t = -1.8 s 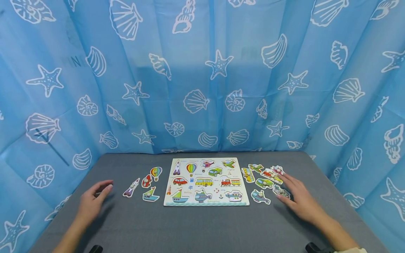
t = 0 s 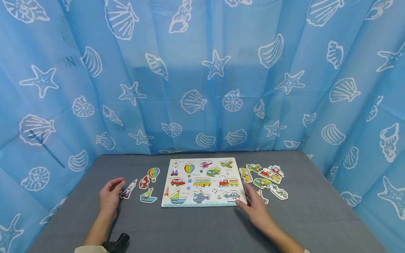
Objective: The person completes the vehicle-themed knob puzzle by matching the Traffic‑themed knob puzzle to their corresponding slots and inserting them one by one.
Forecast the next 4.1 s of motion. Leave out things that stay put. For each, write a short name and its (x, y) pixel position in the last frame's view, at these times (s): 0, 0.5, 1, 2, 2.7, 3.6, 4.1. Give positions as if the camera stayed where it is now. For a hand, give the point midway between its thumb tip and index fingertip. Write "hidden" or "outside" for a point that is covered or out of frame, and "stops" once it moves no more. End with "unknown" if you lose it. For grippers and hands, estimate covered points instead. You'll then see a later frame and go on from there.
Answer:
white and purple rocket puzzle piece: (129, 189) (130, 189) (131, 188) (133, 183) (147, 168) (170, 162) (174, 164)
left hand: (127, 179) (135, 185) (134, 188) (137, 183) (150, 167) (173, 162) (178, 164)

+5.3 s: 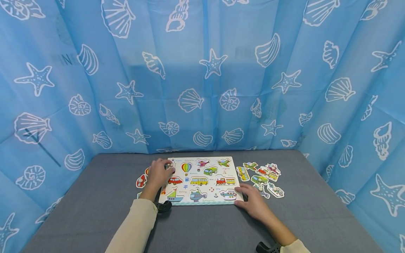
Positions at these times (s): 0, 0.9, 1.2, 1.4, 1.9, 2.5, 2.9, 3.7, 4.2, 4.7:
rainbow hot-air balloon puzzle piece: (147, 171) (147, 171) (147, 171) (147, 171) (151, 171) (151, 171) (151, 171) (160, 166) (168, 163) (175, 163)
left hand: (177, 166) (171, 167) (166, 169) (163, 168) (156, 171) (154, 172) (154, 171) (162, 165) (171, 164) (180, 164)

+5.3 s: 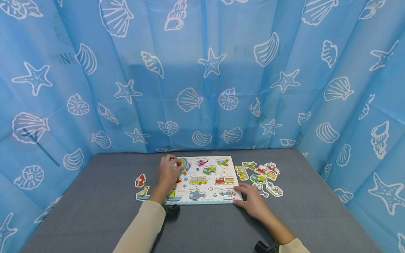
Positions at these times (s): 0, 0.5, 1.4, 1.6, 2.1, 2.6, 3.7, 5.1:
left hand: (186, 165) (189, 166) (189, 166) (188, 167) (183, 170) (174, 174) (152, 191) (153, 192)

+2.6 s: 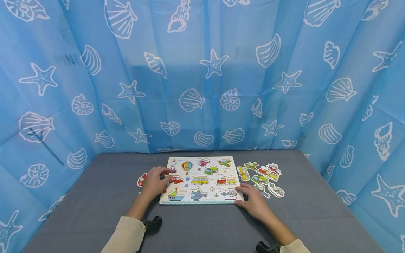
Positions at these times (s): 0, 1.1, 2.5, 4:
green and blue sailboat puzzle piece: hidden (147, 194) (152, 191) (175, 195)
left hand: (176, 174) (154, 190) (155, 192) (179, 196)

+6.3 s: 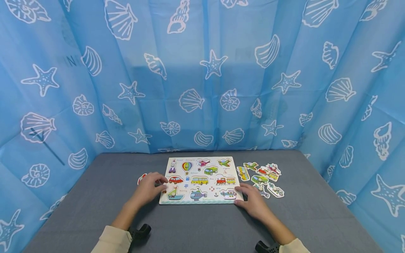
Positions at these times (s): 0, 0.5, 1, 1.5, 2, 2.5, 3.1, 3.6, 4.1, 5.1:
red car puzzle piece: (141, 179) (141, 179) (143, 180) (144, 179) (148, 177) (159, 174) (169, 173) (175, 178) stops
left hand: (171, 185) (153, 177) (147, 179) (147, 180) (151, 177) (161, 174) (175, 174) (179, 177) (180, 180) (174, 181)

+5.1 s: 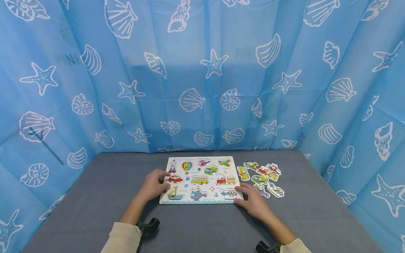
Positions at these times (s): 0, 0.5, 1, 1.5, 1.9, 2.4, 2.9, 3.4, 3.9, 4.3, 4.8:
yellow bus puzzle piece: (244, 173) (244, 173) (244, 173) (242, 172) (242, 170) (234, 164) (224, 165) (213, 170) (203, 175) (200, 179) (199, 179)
left hand: (174, 180) (169, 187) (169, 189) unknown
right hand: (239, 195) (242, 186) (244, 172) (247, 174) (248, 172) (242, 165) (228, 165) (218, 171) (209, 175) (203, 179) (201, 180)

